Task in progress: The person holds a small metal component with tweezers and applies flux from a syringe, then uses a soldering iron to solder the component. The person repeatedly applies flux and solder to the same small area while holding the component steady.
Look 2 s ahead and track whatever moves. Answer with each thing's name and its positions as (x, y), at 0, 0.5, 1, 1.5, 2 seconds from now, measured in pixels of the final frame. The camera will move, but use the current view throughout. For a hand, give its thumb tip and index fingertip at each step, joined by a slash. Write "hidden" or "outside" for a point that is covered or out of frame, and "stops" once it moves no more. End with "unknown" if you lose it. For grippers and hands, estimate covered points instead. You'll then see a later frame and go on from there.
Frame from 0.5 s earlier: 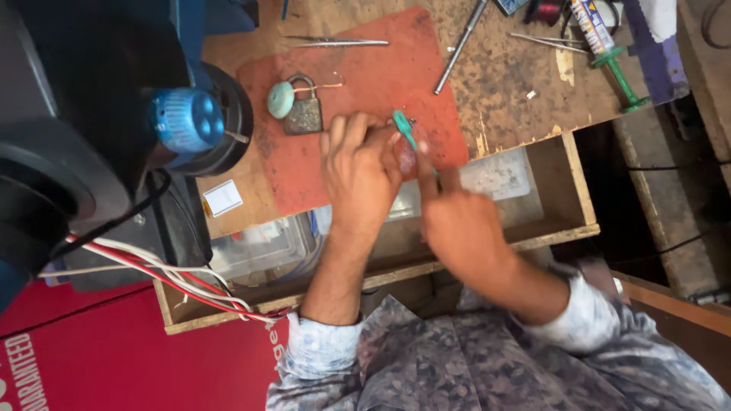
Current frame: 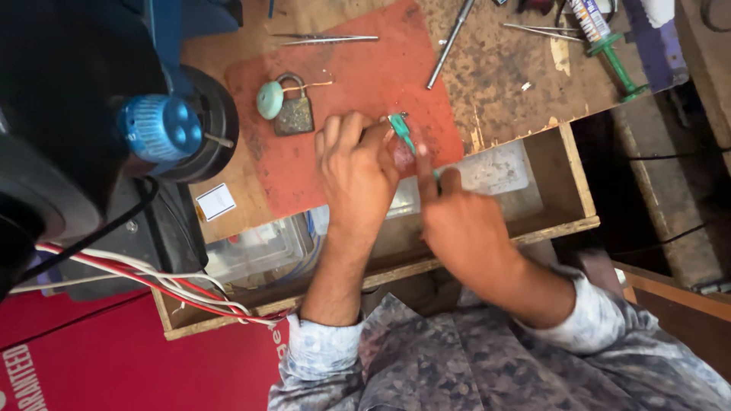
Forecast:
right hand: (433, 211)/(429, 142) (436, 194)/(431, 140) (431, 190)/(426, 136) (428, 188)/(423, 132) (437, 201)/(432, 138)

